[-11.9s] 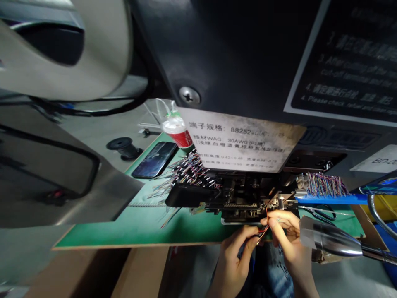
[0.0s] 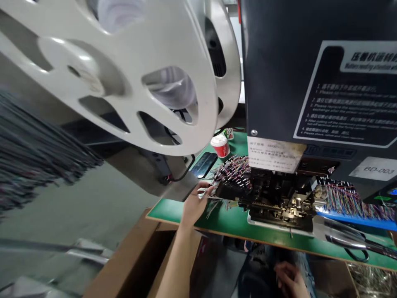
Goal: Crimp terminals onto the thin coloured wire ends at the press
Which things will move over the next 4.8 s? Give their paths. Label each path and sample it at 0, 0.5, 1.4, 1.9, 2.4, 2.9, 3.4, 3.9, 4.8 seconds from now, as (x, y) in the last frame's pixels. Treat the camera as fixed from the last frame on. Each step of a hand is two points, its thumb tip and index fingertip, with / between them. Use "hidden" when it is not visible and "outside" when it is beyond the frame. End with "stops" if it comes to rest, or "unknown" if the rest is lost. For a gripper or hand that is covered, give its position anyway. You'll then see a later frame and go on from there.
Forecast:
grey cable with coloured wire ends: (202, 193) (183, 216) (283, 253) (294, 255) (293, 251) (291, 254) (285, 251) (284, 254) (293, 240)
left hand: (211, 185)/(208, 186) (194, 213)/(188, 222) (279, 264)/(288, 264) (294, 257)/(288, 247) (290, 244)/(287, 254) (291, 248)/(288, 255) (285, 237)/(279, 244) (282, 246)/(282, 256) (289, 246)/(290, 249)
right hand: (274, 267)/(272, 274) (267, 280)/(263, 287) (283, 260)/(284, 248) (292, 266)/(292, 260) (290, 257)/(283, 249) (287, 260)/(287, 258) (279, 255)/(280, 260) (283, 255)/(275, 254) (291, 244)/(289, 242)

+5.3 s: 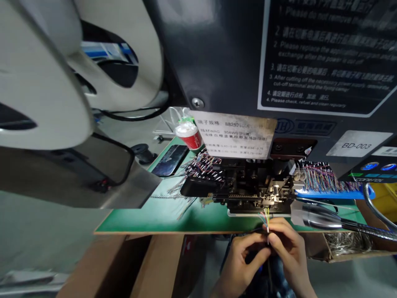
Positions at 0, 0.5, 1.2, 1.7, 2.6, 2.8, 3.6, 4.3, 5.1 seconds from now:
grey cable with coloured wire ends: (268, 234) (266, 234) (267, 230) (268, 226) (263, 237) (265, 228) (266, 226) (266, 226) (265, 231)
left hand: (270, 248)/(275, 249) (269, 245)/(269, 243) (270, 238)/(276, 243) (269, 230)/(276, 233) (259, 245)/(269, 247) (265, 235)/(272, 239) (264, 234)/(272, 237) (264, 232)/(273, 235) (262, 235)/(272, 241)
right hand: (271, 233)/(264, 227) (266, 223)/(262, 223) (270, 216)/(269, 211) (270, 209)/(267, 210) (266, 217)/(264, 225) (269, 212)/(265, 213) (268, 211)/(264, 211) (268, 208)/(263, 209) (270, 214)/(264, 214)

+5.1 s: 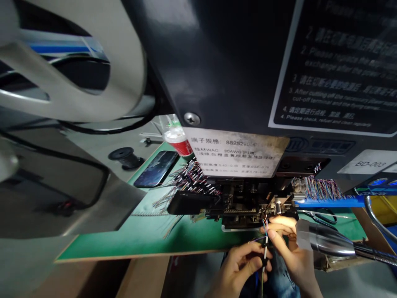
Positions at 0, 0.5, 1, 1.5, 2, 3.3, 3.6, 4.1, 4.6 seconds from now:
grey cable with coloured wire ends: (265, 250) (265, 241) (264, 242) (264, 247) (266, 241) (264, 249) (264, 242) (264, 242) (264, 251)
left hand: (263, 257)/(273, 260) (265, 246)/(270, 247) (261, 250)/(267, 249) (262, 256)/(269, 257) (263, 247)/(270, 247) (259, 259)/(268, 262) (261, 248)/(267, 251) (258, 249)/(266, 250) (259, 258)/(266, 263)
right hand: (271, 230)/(263, 230) (269, 222)/(262, 222) (268, 223)/(262, 224) (269, 226)/(266, 230) (270, 222)/(262, 222) (270, 228)/(264, 226) (269, 223)/(264, 220) (269, 223)/(263, 221) (268, 228)/(266, 234)

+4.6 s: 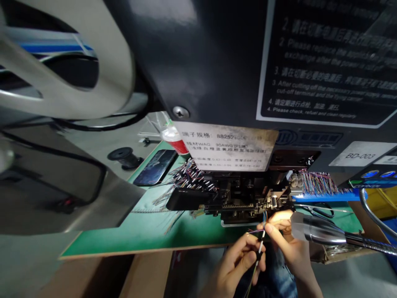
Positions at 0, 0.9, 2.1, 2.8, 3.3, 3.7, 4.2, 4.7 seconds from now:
grey cable with coloured wire ends: (261, 243) (261, 235) (262, 235) (263, 243) (262, 236) (260, 240) (262, 240) (262, 235)
left hand: (257, 251)/(264, 255) (256, 242)/(264, 243) (260, 242)/(265, 243) (256, 251)/(264, 255) (258, 242)/(264, 245) (255, 249)/(262, 251) (255, 247)/(261, 253) (257, 240)/(262, 244)
right hand: (265, 222)/(264, 228) (265, 216)/(261, 215) (266, 215)/(262, 214) (267, 223)/(265, 224) (266, 215)/(264, 214) (266, 221)/(262, 219) (267, 222)/(264, 222) (267, 215)/(264, 214)

